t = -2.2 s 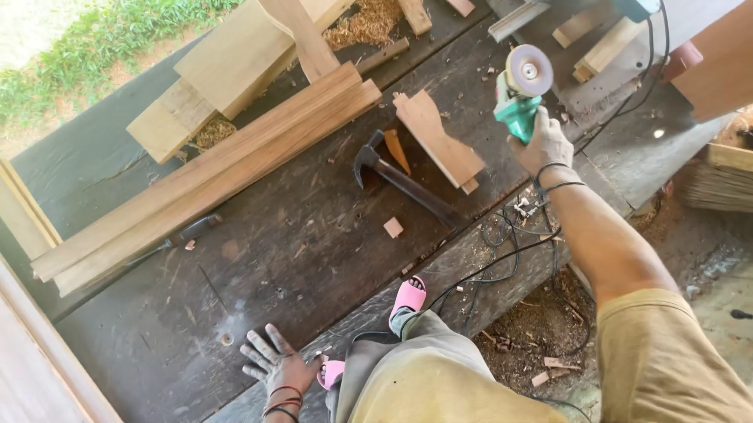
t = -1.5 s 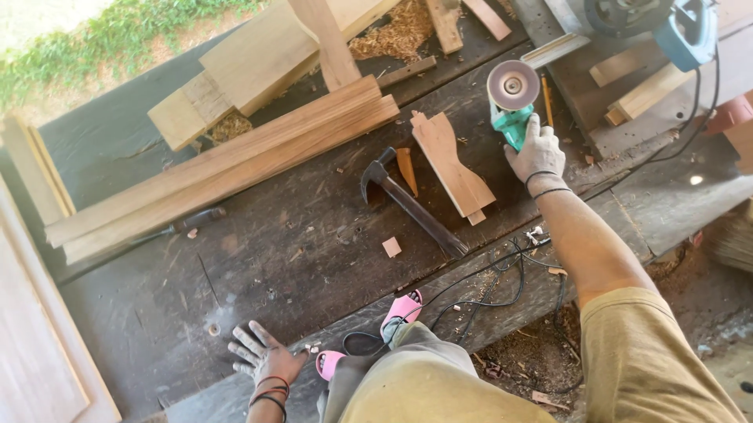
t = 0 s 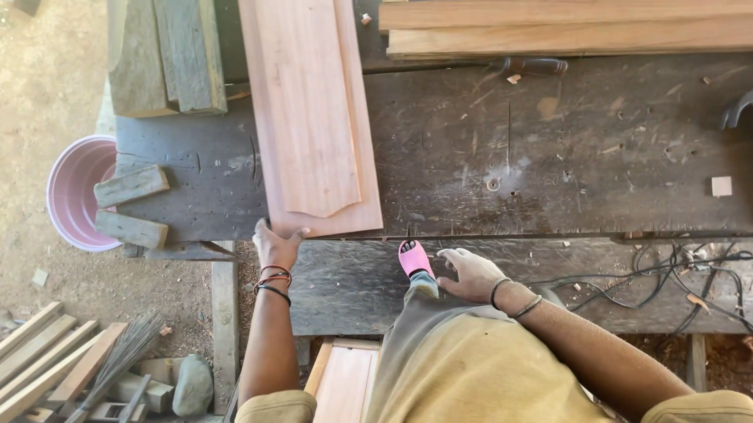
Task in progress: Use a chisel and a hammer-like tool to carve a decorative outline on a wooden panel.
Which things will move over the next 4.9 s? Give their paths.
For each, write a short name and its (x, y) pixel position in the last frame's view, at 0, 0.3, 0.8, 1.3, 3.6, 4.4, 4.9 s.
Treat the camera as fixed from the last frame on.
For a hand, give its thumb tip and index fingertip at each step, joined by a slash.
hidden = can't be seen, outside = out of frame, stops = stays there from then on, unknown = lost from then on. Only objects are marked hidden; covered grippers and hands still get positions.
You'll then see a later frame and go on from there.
wooden panel with raised carved outline: (308, 88) (314, 122) (427, 199) (525, 190) (538, 115) (527, 144) (530, 151)
wide chisel with wooden handle: hidden hidden hidden hidden hidden outside (641, 260)
left hand: (305, 230)/(259, 221) (333, 278)/(311, 273) (473, 340)/(463, 334) (523, 298)/(521, 258) (656, 217)/(668, 162) (635, 169)/(620, 107) (622, 172)/(623, 123)
right hand: (440, 281)/(442, 252) (445, 296)/(448, 276) (510, 302)/(496, 317) (632, 254)/(636, 249) unknown

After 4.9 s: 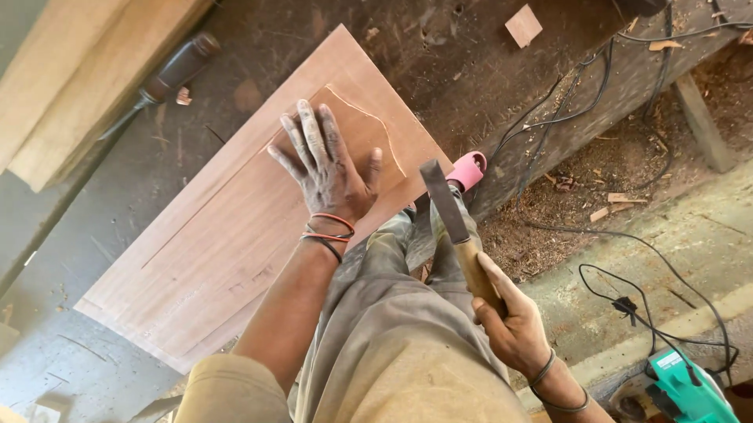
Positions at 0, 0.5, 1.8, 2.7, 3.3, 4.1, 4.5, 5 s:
wide chisel with wooden handle: (464, 241) (458, 245) (451, 246) (454, 246) (455, 246) (452, 246) (450, 244) (443, 236)
left hand: (380, 151)/(320, 106) (377, 155)/(320, 113) (373, 158)/(319, 120) stops
right hand: (479, 299)/(485, 253) (480, 300)/(480, 257) (456, 270)/(463, 230) (460, 273)/(462, 235) (461, 273)/(462, 234) (458, 272)/(460, 233) (456, 270)/(457, 229) (451, 264)/(452, 224)

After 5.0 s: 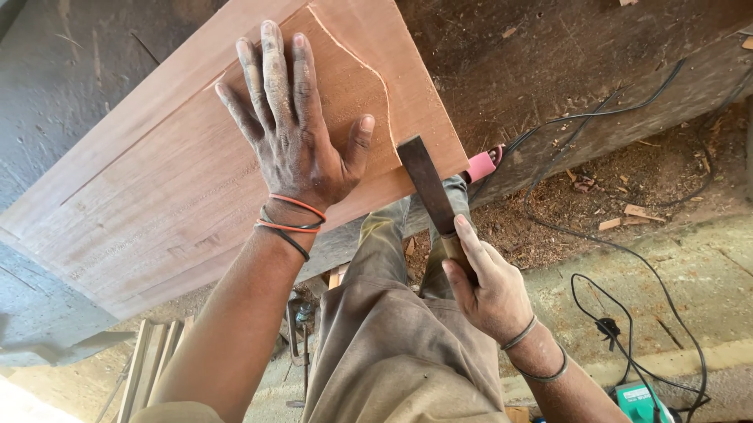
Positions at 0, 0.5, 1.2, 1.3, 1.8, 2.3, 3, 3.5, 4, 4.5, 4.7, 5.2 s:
wide chisel with wooden handle: (447, 230) (446, 235) (442, 231) (438, 224) (439, 225) (431, 216) (433, 223) (432, 218) (428, 213) (431, 217) (425, 211) (429, 218)
left hand: (367, 112)/(293, 42) (366, 111)/(291, 41) (367, 109)/(291, 39) (366, 108)/(291, 38) (366, 107)/(290, 36) (364, 106)/(290, 34) (366, 105)/(291, 31) (367, 106)/(292, 30) (371, 108)/(292, 32) (410, 159)/(295, 33) (410, 159)/(290, 34) (413, 164)/(292, 33)
right hand: (450, 266)/(462, 218) (446, 266)/(459, 217) (440, 262)/(455, 213) (437, 258)/(453, 210) (437, 257)/(453, 208) (429, 255)/(447, 204) (431, 258)/(450, 208) (428, 253)/(449, 202) (420, 245)/(442, 194) (426, 251)/(446, 201) (422, 246)/(442, 195) (424, 251)/(445, 202)

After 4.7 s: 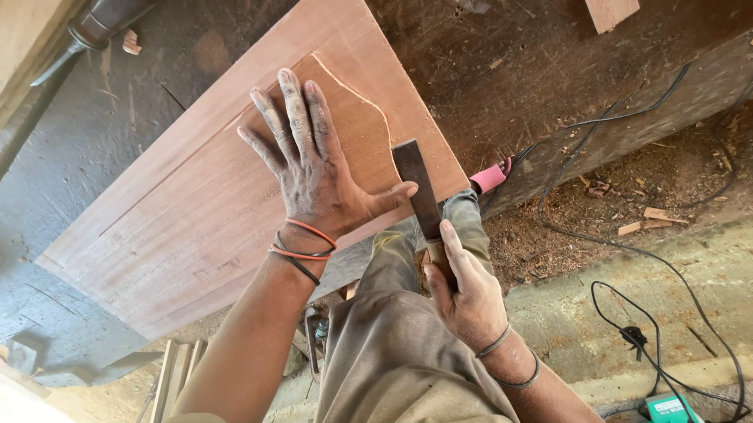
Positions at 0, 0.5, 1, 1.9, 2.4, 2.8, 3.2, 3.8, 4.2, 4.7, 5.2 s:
left hand: (418, 189)/(307, 86) (421, 194)/(308, 86) (421, 194)/(309, 86) (421, 193)/(309, 86) (416, 182)/(307, 87) (414, 174)/(306, 86) (416, 183)/(307, 85) (414, 178)/(305, 83) (412, 174)/(305, 85) (413, 173)/(303, 85) (410, 165)/(302, 84)

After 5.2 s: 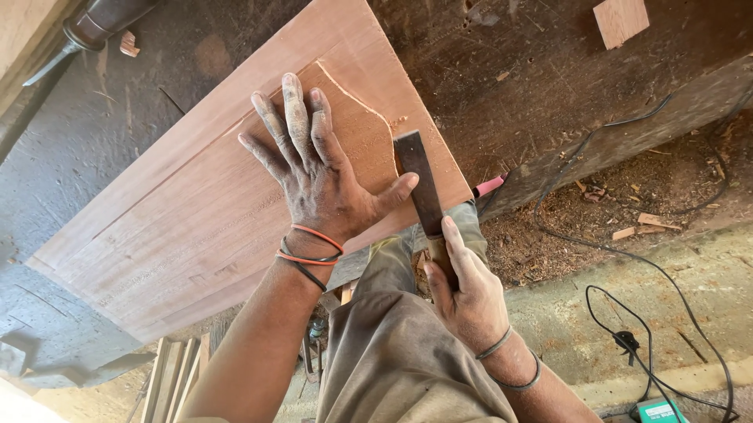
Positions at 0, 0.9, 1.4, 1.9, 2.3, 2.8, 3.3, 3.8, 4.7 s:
wide chisel with wooden handle: (434, 231) (431, 221) (436, 231) (433, 220) (435, 218) (439, 218) (437, 215) (437, 214) (453, 262)
left hand: (415, 171)/(309, 90) (413, 166)/(307, 89) (415, 169)/(307, 89) (413, 165)/(307, 89) (412, 161)/(306, 89) (414, 163)/(308, 90) (411, 161)/(307, 91) (368, 145)/(310, 95) (427, 213)/(315, 98)
right hand: (428, 264)/(450, 214) (428, 258)/(448, 206) (430, 262)/(451, 209) (430, 255)/(449, 205) (433, 251)/(450, 201) (436, 251)/(452, 201) (435, 250)/(449, 199) (435, 247)/(450, 198) (454, 290)/(464, 247)

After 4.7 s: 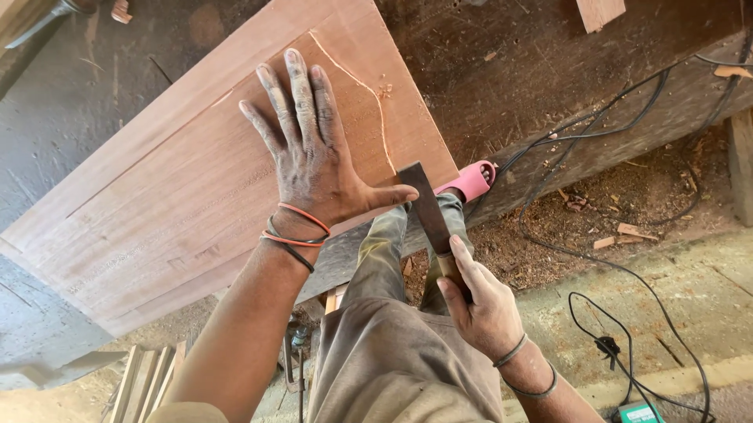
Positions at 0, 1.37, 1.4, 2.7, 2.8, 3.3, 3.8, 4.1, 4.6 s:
wide chisel with wooden handle: (444, 250) (433, 241) (433, 241) (427, 229) (429, 233) (426, 228) stops
left hand: (419, 196)/(307, 71) (411, 179)/(308, 65) (410, 179)/(308, 66) (406, 170)/(307, 67) stops
right hand: (444, 280)/(455, 236) (431, 271)/(448, 223) (430, 270)/(446, 222) (426, 261)/(442, 214) stops

